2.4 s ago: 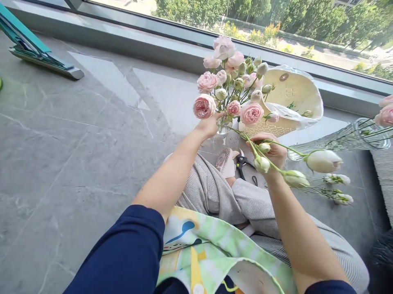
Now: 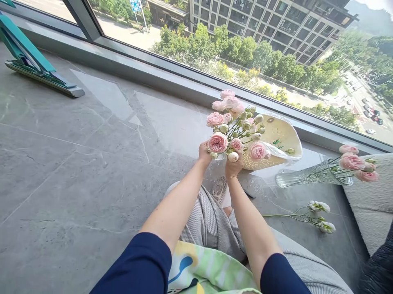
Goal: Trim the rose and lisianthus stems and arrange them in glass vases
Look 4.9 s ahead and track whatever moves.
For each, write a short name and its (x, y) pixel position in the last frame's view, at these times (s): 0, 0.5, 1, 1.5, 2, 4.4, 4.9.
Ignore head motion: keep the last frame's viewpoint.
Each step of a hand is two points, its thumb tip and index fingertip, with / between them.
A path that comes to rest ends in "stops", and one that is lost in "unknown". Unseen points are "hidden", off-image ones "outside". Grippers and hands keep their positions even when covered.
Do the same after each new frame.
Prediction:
right hand: (230, 154)/(231, 152) (228, 155)/(228, 152) (249, 172)/(245, 170) (244, 163)/(242, 158) (226, 141)/(225, 144) unknown

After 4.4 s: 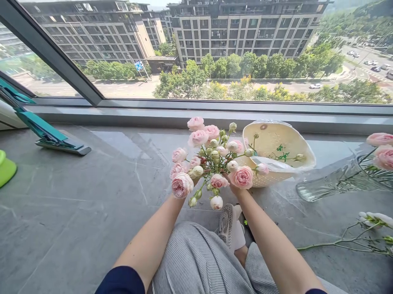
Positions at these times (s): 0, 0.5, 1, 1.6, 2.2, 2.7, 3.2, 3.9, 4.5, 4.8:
bouquet of pink roses and buds: hidden (211, 156) (217, 150) stops
branched pink rose stem: (379, 157) (379, 157) (379, 157) (379, 157) (391, 161) outside outside outside (305, 34) (290, 61)

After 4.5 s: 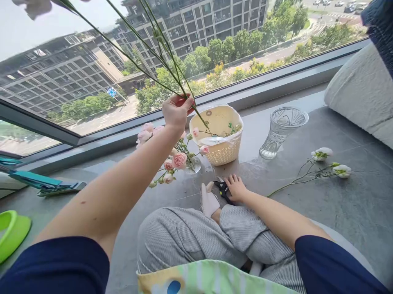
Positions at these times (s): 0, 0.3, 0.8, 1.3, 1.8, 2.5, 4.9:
branched pink rose stem: (154, 53) (161, 70) (114, 38) (116, 67) (133, 65) (135, 60) (210, 179)
black pruning shears: (222, 189) (222, 189) (226, 186) (241, 168) (233, 127) (216, 130) (233, 188)
left hand: (194, 97)/(189, 95) (190, 98)/(185, 98) (190, 98)/(185, 101) (190, 100)/(190, 105) (203, 107)/(199, 107) (202, 105)/(197, 109) (216, 189)/(217, 184)
right hand: (230, 198)/(225, 178) (225, 202)/(224, 180) (233, 197)/(232, 179) (252, 178)/(236, 167) (235, 142)/(242, 124) (221, 145)/(225, 128) (236, 202)/(232, 183)

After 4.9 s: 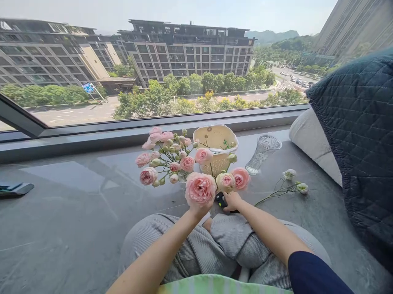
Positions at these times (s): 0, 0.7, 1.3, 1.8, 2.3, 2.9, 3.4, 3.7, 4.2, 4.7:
branched pink rose stem: (213, 181) (216, 171) (215, 174) (214, 172) (206, 171) (220, 177) (220, 182) (220, 181) (220, 177) (216, 174)
left hand: (216, 192)/(216, 189) (224, 197)/(225, 198) (227, 204)/(228, 205) (221, 194)/(219, 189) (218, 190)/(215, 190) (220, 196)/(216, 195) stops
right hand: (226, 212)/(223, 193) (264, 166)/(266, 161) (245, 173)/(240, 172) (229, 182)/(225, 181) (254, 166)/(255, 166) (251, 148)/(248, 142) (241, 180)/(237, 173) (244, 179)/(237, 172) (244, 182)/(238, 182) (240, 185)/(237, 187)

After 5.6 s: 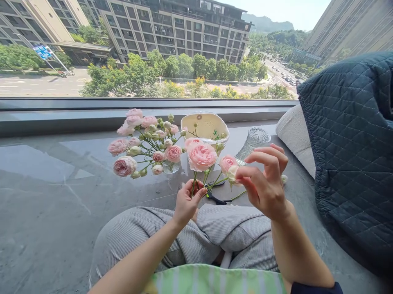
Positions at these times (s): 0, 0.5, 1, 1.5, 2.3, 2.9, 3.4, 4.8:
branched pink rose stem: (208, 163) (212, 165) (215, 165) (211, 167) (207, 167) (229, 166) (225, 188) (206, 169)
left hand: (206, 188)/(202, 187) (207, 189)/(203, 187) (208, 191)/(204, 188) (204, 191)/(200, 188) (214, 192)/(210, 185) (207, 186)/(206, 175) (224, 175)/(224, 167) (210, 187)/(214, 183)
right hand: (240, 173)/(236, 176) (247, 169)/(243, 171) (265, 159)/(260, 160) (225, 120)/(225, 110) (219, 190)/(219, 184) (228, 191)/(223, 199) (219, 200)/(213, 200) (223, 183)/(217, 180)

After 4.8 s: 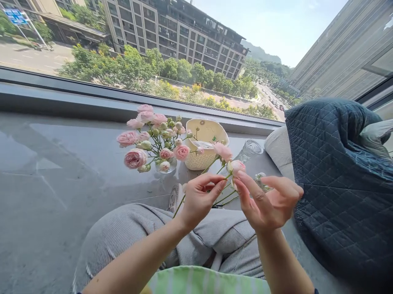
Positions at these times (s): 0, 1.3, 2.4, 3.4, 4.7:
branched pink rose stem: (224, 167) (225, 174) (239, 201) (217, 181) (219, 182)
left hand: (225, 183)/(226, 181) (228, 183)/(229, 184) (231, 195)/(234, 197) (222, 173)/(218, 178) (222, 173)/(218, 181)
right hand: (239, 180)/(242, 175) (234, 195)/(231, 193) (244, 179)/(244, 186) (219, 136)/(214, 126) (239, 173)/(236, 171)

